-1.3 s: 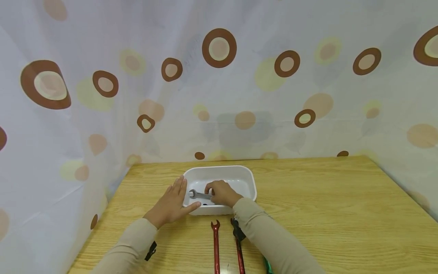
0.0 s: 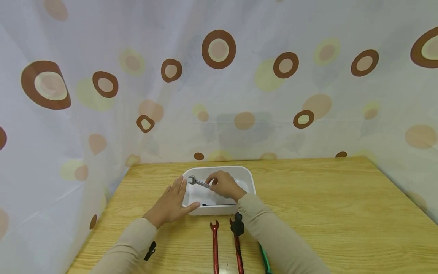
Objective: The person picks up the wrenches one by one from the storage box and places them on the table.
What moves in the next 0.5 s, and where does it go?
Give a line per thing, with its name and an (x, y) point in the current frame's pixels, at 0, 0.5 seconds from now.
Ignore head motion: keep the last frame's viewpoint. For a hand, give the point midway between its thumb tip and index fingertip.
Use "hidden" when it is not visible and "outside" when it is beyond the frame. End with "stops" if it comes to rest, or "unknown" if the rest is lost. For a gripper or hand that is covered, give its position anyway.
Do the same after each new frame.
silver wrench: (210, 187) (216, 175)
right hand: (213, 184) (220, 174)

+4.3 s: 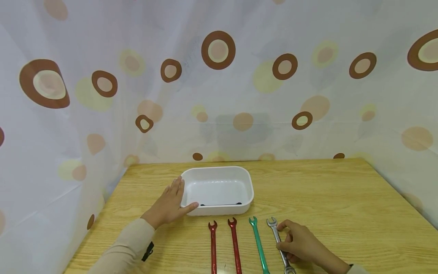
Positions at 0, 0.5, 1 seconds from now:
right hand: (280, 235) (279, 227) (256, 197)

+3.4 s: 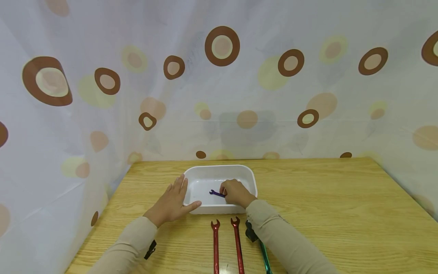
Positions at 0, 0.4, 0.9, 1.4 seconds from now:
purple wrench: (225, 196) (226, 196) (226, 195) (225, 187)
right hand: (230, 195) (229, 193) (229, 193) (224, 181)

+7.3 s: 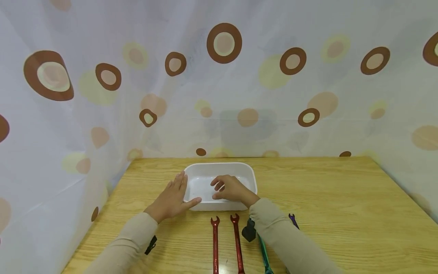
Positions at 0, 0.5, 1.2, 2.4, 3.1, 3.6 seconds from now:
gold wrench: hidden hidden (219, 199) (221, 199) (222, 190) (232, 179)
right hand: (217, 190) (223, 196) (223, 196) (224, 196) (224, 187) (235, 178)

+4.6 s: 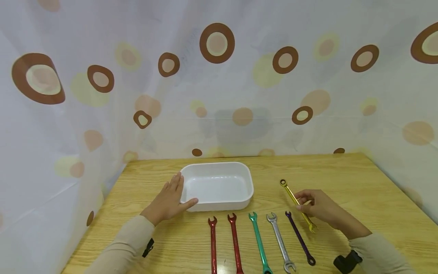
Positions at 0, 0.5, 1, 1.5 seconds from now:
gold wrench: (298, 205) (319, 232) (320, 235) (320, 235)
right hand: (296, 200) (315, 222) (316, 228) (315, 228)

